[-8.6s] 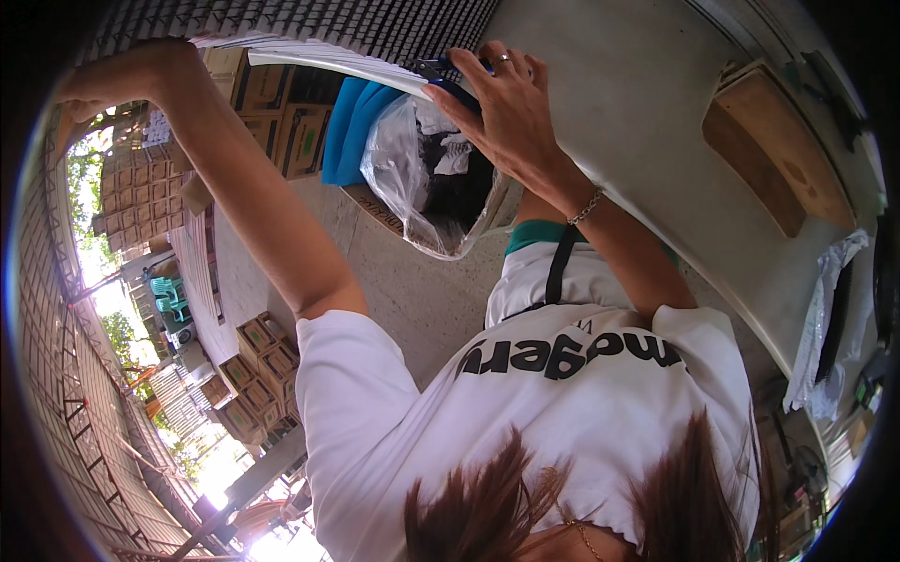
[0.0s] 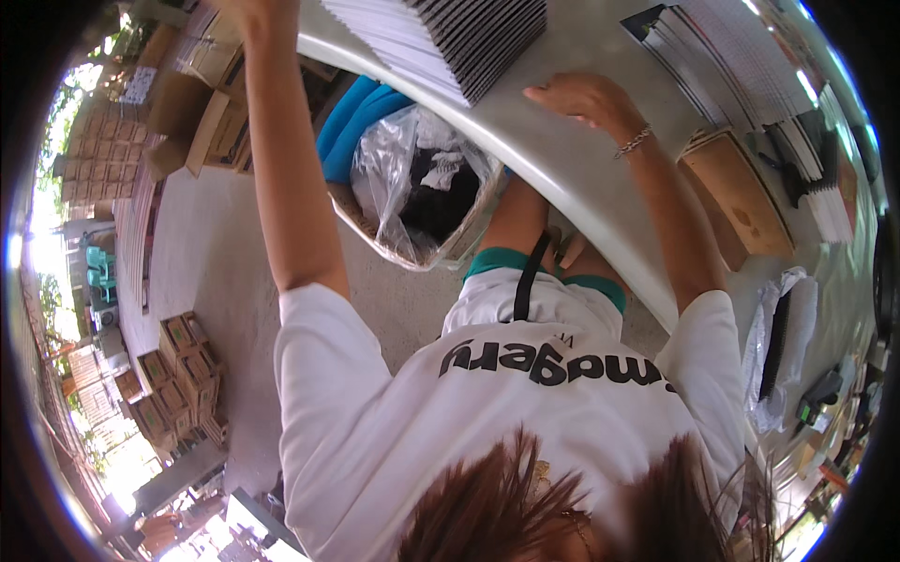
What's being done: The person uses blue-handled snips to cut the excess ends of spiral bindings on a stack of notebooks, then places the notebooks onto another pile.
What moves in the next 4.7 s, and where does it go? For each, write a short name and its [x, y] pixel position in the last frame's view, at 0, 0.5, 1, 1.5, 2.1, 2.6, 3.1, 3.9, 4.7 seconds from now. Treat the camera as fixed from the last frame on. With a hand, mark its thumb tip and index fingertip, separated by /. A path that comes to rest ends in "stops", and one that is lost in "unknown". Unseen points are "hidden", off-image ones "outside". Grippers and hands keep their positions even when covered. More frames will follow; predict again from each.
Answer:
tall stack of red spiral notebooks: [447, 35] [447, 35] outside outside outside outside outside outside outside
right hand: [518, 92]/[560, 106] outside outside/[519, 4] outside/[513, 3] outside/[548, 20] [532, 94]/[554, 85] [468, 159]/[484, 124] [611, 103]/[642, 68] outside

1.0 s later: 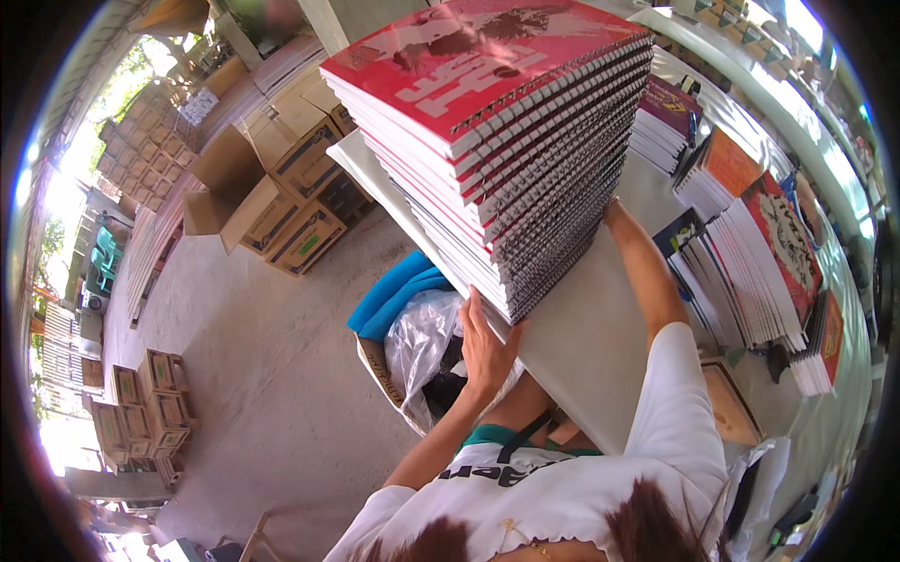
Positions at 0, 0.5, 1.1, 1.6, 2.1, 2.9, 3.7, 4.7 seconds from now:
blue-handled snips: [657, 288] [657, 288] [657, 288] [657, 288] [657, 288] [657, 288] [724, 290] [662, 302]
tall stack of red spiral notebooks: [492, 155] [484, 146] [494, 147] [511, 152] [490, 144] [522, 154] [548, 239] [548, 239]
left hand: [522, 325]/[469, 289] [514, 319]/[464, 286] [451, 282]/[431, 256] [437, 212]/[437, 208] [433, 203]/[433, 196] [433, 176]/[441, 164] [369, 227]/[383, 153] [464, 165]/[467, 122]
right hand: [567, 168]/[558, 189] [565, 163]/[554, 190] [594, 189]/[584, 221] [560, 310]/[579, 295] [495, 360]/[512, 327] [624, 306]/[656, 272] [684, 262]/[690, 227] [596, 238]/[641, 146]

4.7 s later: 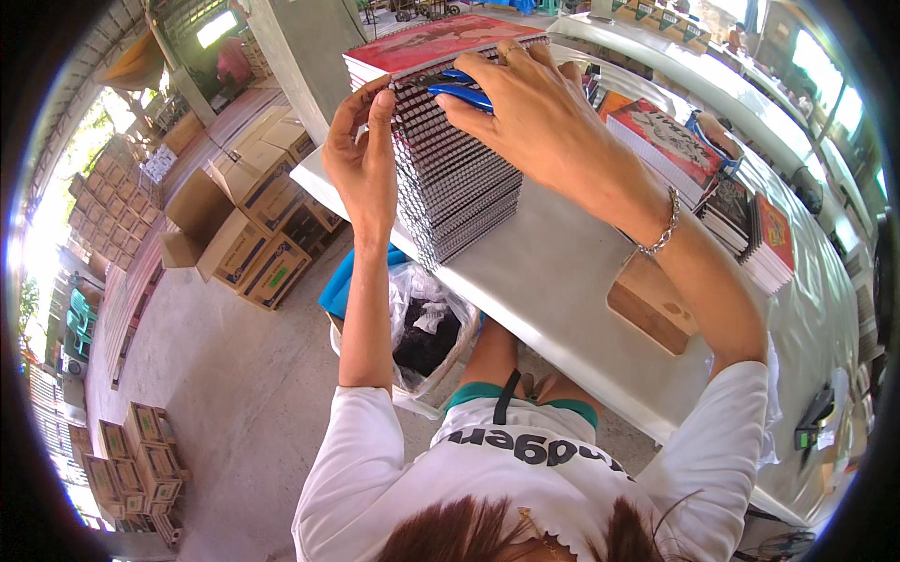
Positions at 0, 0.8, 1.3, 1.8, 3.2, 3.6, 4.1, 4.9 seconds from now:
blue-handled snips: [458, 89] [443, 93] [461, 101] [445, 104] [445, 115] [462, 124] [460, 124] [458, 132]
left hand: [384, 94]/[387, 82] [385, 96]/[389, 84] [365, 98]/[376, 82] [385, 104]/[387, 106] [391, 115]/[389, 116] [384, 117]/[389, 120] [383, 119]/[390, 118] [375, 124]/[382, 110]
right hand: [450, 107]/[467, 65] [440, 105]/[471, 89] [460, 112]/[474, 72] [437, 115]/[470, 106] [441, 129]/[464, 103] [457, 131]/[481, 97] [453, 136]/[475, 102] [451, 146]/[467, 109]

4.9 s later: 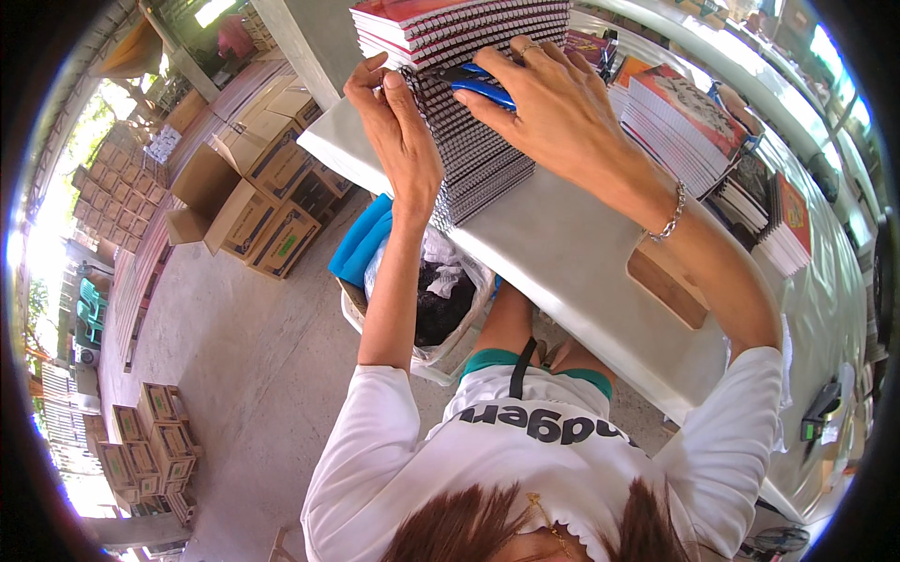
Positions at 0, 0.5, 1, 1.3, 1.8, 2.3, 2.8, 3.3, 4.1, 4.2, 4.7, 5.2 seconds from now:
blue-handled snips: [477, 83] [484, 89] [468, 97] [482, 99] [477, 105] [473, 112] [482, 119] [483, 121] [486, 138] stops
left hand: [386, 76]/[393, 63] [401, 82]/[402, 73] [409, 85]/[401, 78] [394, 87]/[396, 81] [405, 95]/[408, 88] [411, 104]/[404, 95] [398, 107]/[398, 98] [405, 112]/[410, 111] [401, 121]/[403, 112] [406, 121]/[408, 115] [427, 139]/[414, 125] [417, 138]/[411, 129]
right hand: [469, 98]/[485, 61] [476, 105]/[499, 76] [459, 115]/[482, 92] [473, 114]/[492, 80] [465, 120]/[485, 101] [463, 125]/[480, 89] [472, 137]/[489, 102] [477, 138]/[495, 114] [475, 150]/[492, 118] [478, 152]/[494, 116] [472, 155]/[487, 119] [475, 156]/[500, 137]

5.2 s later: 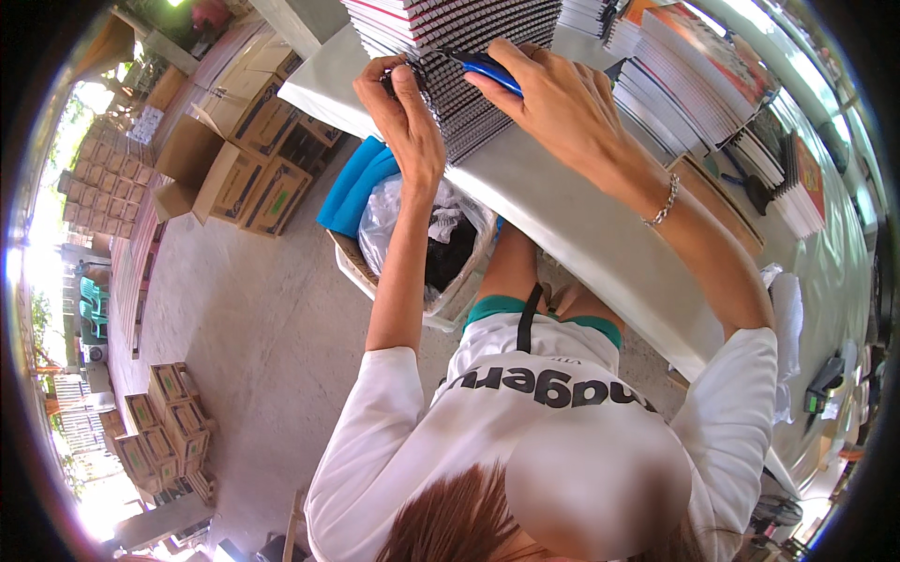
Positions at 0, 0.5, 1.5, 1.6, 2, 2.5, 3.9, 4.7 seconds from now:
blue-handled snips: [482, 67] [471, 71] [469, 78] [475, 81] [480, 78] [474, 85] [472, 100] [471, 96]
left hand: [404, 69]/[398, 61] [407, 70]/[400, 56] [421, 78]/[413, 66] [420, 79]/[412, 68] [417, 81]/[412, 70] [419, 81]/[407, 69] [411, 88]/[405, 77] [419, 94]/[406, 82]
right hand: [473, 85]/[501, 64] [461, 84]/[485, 65] [462, 92]/[474, 57] [467, 97]/[480, 59] [470, 95]/[487, 58] [461, 93]/[487, 84] [459, 111]/[476, 72] [464, 109]/[485, 71]

